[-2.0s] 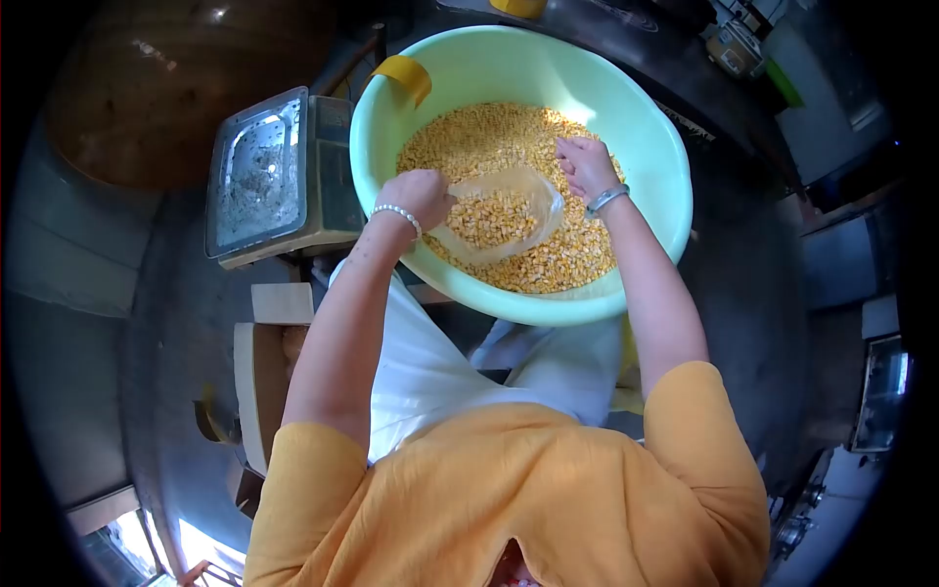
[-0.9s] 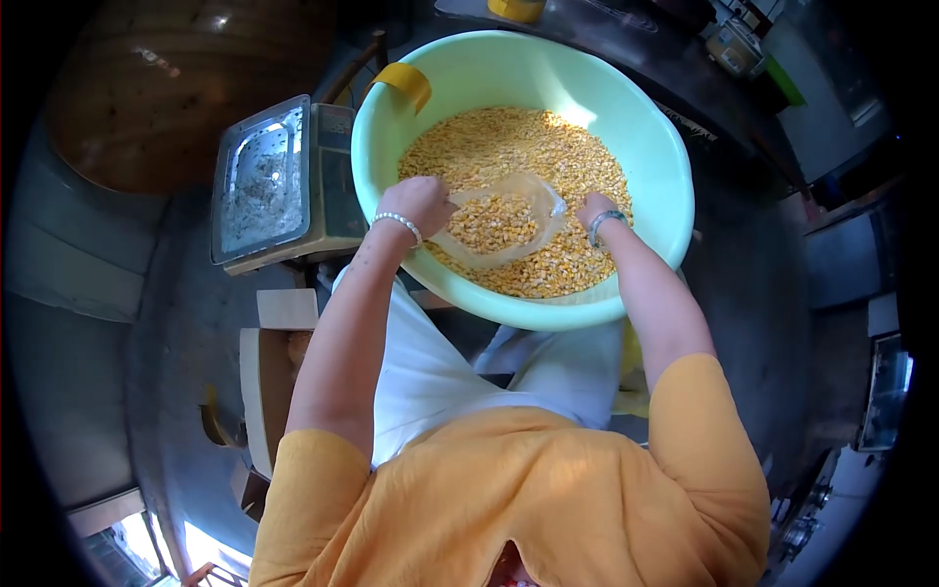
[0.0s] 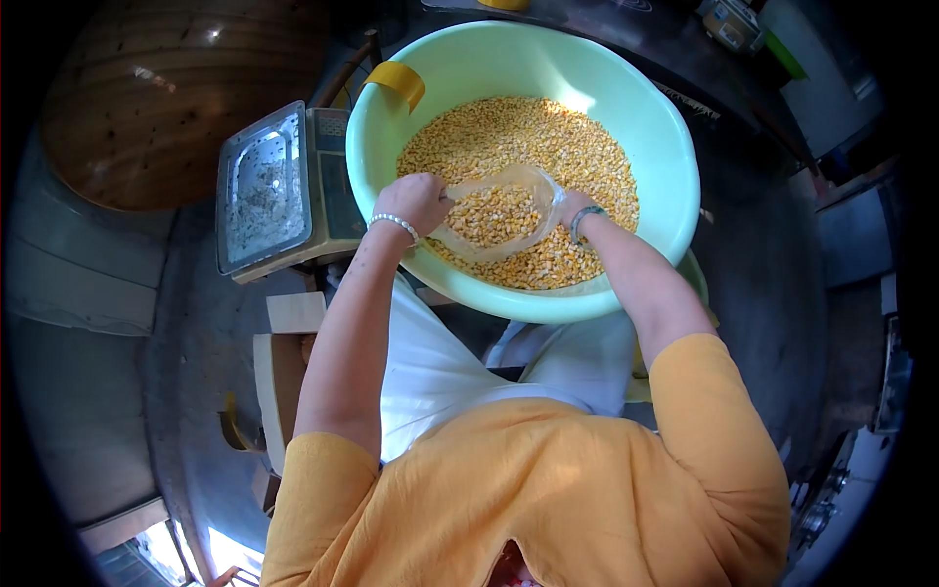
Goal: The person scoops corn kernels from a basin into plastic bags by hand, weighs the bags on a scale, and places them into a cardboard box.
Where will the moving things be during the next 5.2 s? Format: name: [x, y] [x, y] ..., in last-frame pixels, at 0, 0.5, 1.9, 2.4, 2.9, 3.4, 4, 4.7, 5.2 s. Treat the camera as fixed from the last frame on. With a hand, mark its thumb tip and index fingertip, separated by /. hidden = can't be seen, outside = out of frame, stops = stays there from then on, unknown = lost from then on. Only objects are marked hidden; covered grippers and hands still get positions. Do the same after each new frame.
clear plastic bag of corn kernels: [496, 214] [497, 215] [485, 220] [499, 214] [499, 213] [500, 212] [496, 214] [474, 221] [486, 214]
left hand: [445, 201]/[435, 203] [444, 197]/[434, 199] [442, 194]/[435, 195] [445, 196]/[434, 200] [444, 196]/[434, 201] [447, 197]/[435, 198] [446, 196]/[434, 198] [445, 193]/[434, 198] [462, 210]/[433, 190]
right hand: [555, 215]/[562, 211] [555, 209]/[564, 207] [481, 188]/[456, 184] [552, 187]/[560, 174] [537, 206]/[544, 203] [538, 211]/[546, 207] [549, 167]/[556, 168] [479, 202]/[482, 193] [512, 176]/[512, 148]

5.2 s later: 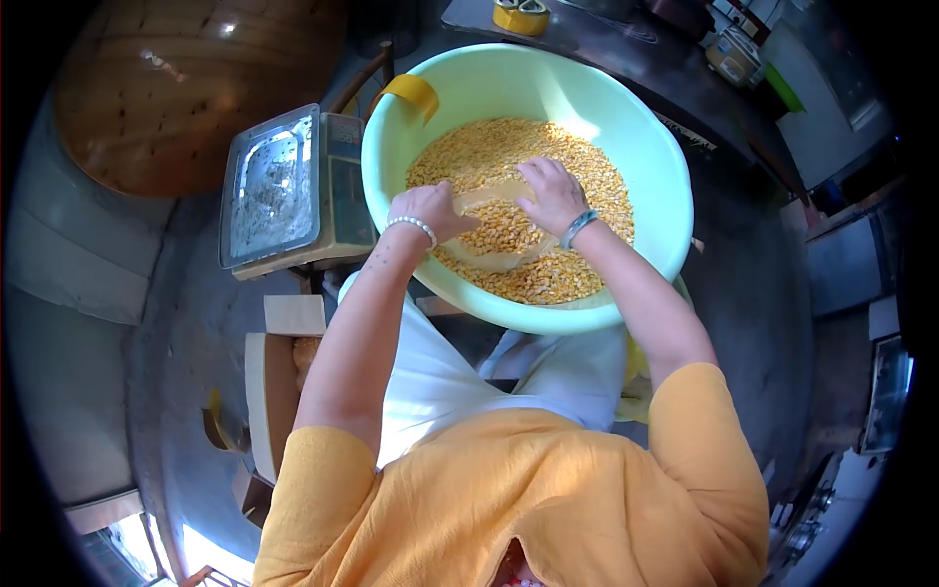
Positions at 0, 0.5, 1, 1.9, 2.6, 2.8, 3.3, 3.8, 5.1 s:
clear plastic bag of corn kernels: [496, 227] [495, 228] [499, 222] [305, 122] [273, 182] [259, 188] [270, 185] stops
left hand: [471, 223]/[445, 202] [460, 213]/[449, 214] [483, 186]/[478, 191] [222, 97]/[236, 95] [223, 200]/[229, 200] [207, 205]/[198, 198] [247, 212]/[237, 207] [385, 273]/[381, 266] [475, 260]/[469, 256]
right hand: [520, 194]/[521, 168] [532, 191]/[531, 193] [541, 180]/[540, 189] [326, 42]/[326, 54] [260, 122]/[263, 119] [240, 158]/[233, 158] [278, 149]/[262, 151] [419, 205]/[406, 203] [488, 265]/[484, 264]

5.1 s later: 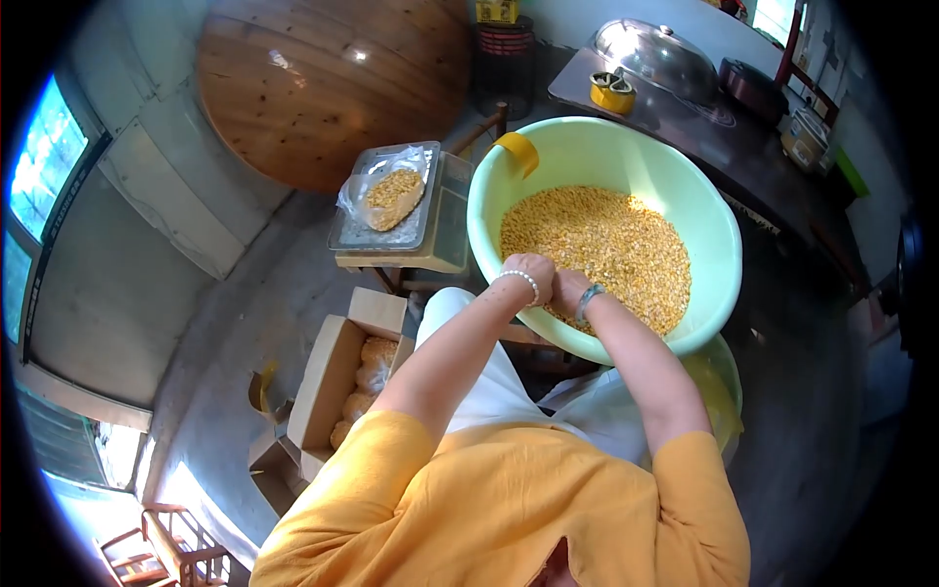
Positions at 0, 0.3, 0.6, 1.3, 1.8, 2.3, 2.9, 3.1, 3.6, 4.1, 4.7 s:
left hand: [542, 286]/[539, 283] [543, 285]/[539, 284] [543, 285]/[539, 285] [544, 280]/[542, 276] [545, 279]/[543, 276] [543, 267]/[539, 261] [541, 267]/[538, 263] [533, 272]/[530, 268] [513, 293]/[522, 276] [512, 293]/[520, 276] [396, 195]/[400, 190]
right hand: [554, 297]/[551, 296] [555, 297]/[552, 298] [556, 294]/[551, 296] [549, 291]/[551, 291] [550, 289]/[552, 290] [541, 279]/[537, 272] [540, 283]/[535, 276] [535, 284]/[530, 275] [528, 282]/[524, 280] [536, 280]/[532, 278] [538, 278]/[535, 277]

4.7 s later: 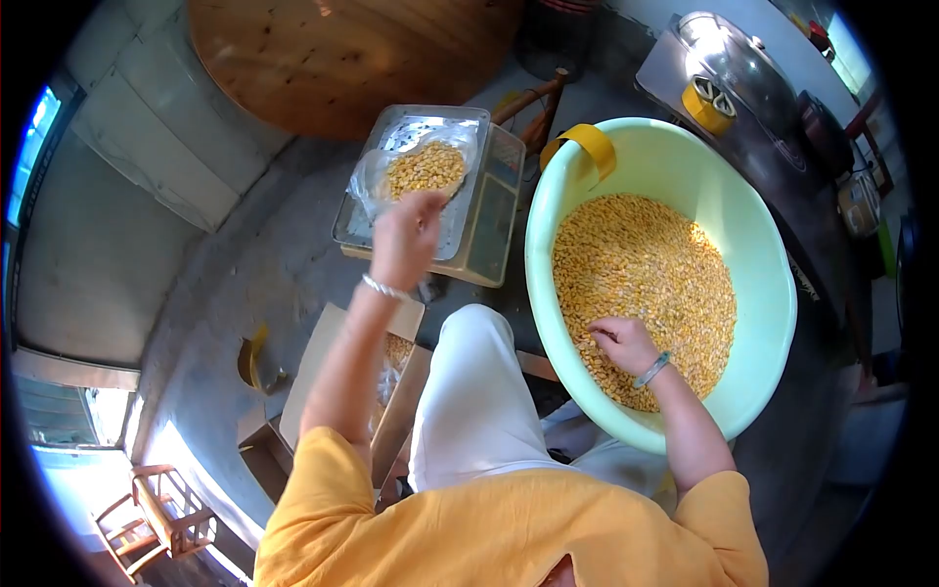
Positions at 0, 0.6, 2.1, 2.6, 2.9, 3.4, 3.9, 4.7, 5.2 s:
left hand: [436, 209]/[442, 201] [451, 170]/[436, 153] [577, 242]/[571, 239] [599, 337]/[598, 327] [598, 335]/[602, 326] [602, 332]/[603, 326] [612, 327]/[618, 310] [613, 317]/[618, 303] [588, 252]/[588, 238]
right hand: [596, 336]/[591, 331] [596, 337]/[588, 335] [607, 328]/[601, 329] [613, 331]/[610, 326] [610, 334]/[606, 327] [607, 337]/[605, 332] [609, 331]/[612, 330] [605, 327]/[605, 314] [629, 311]/[623, 291]

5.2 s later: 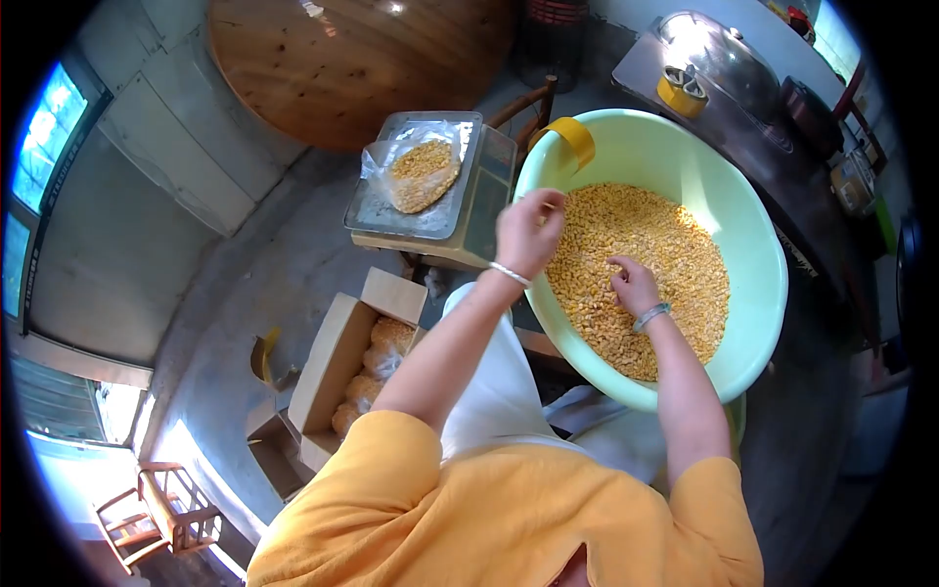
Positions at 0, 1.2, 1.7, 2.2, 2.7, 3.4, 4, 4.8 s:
clear plastic bag of corn kernels: [418, 173] [433, 169] [441, 162] [422, 150] [424, 158] [464, 127] [633, 276] [619, 275]
left hand: [559, 210]/[558, 198] [411, 133]/[424, 145] [414, 100]/[435, 117] [379, 71]/[392, 82] [389, 81]/[397, 85] [457, 13]/[470, 23] [631, 200]/[639, 201] [599, 248]/[585, 216]
right hand: [614, 278]/[608, 261] [606, 283]/[599, 280] [606, 281]/[599, 274] [607, 283]/[598, 279] [607, 283]/[598, 281] [618, 272]/[612, 264] [636, 264]/[658, 214] [673, 246]/[666, 246]

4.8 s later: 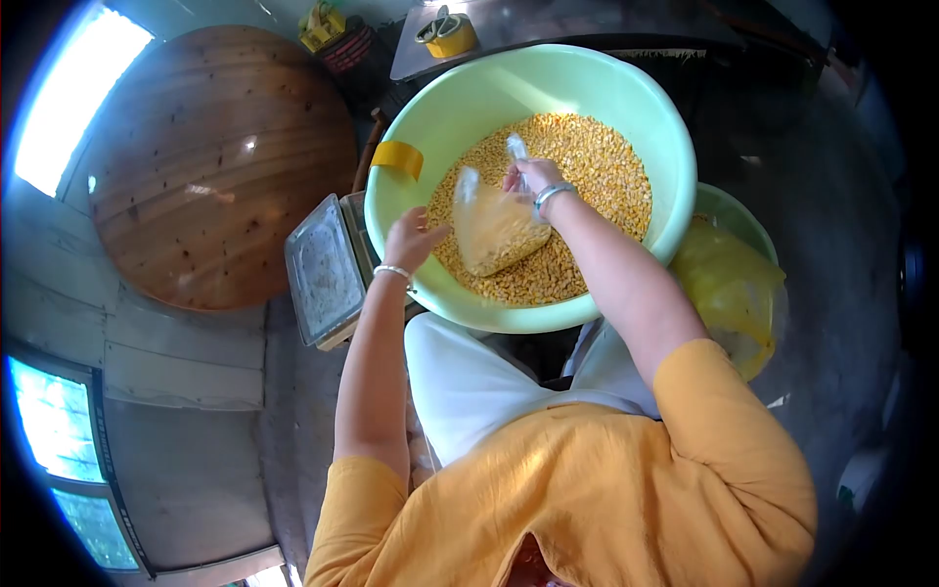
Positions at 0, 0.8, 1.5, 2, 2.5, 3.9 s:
left hand: [445, 227]/[424, 211] [468, 262]/[466, 238] [432, 186]/[430, 182] [475, 173]/[474, 166] [493, 215]/[487, 189] [465, 199]/[466, 196]
right hand: [513, 165]/[506, 171] [499, 171]/[493, 183] [494, 166]/[489, 176] [474, 215]/[488, 220] [476, 173]/[482, 199] [475, 192]/[473, 191]

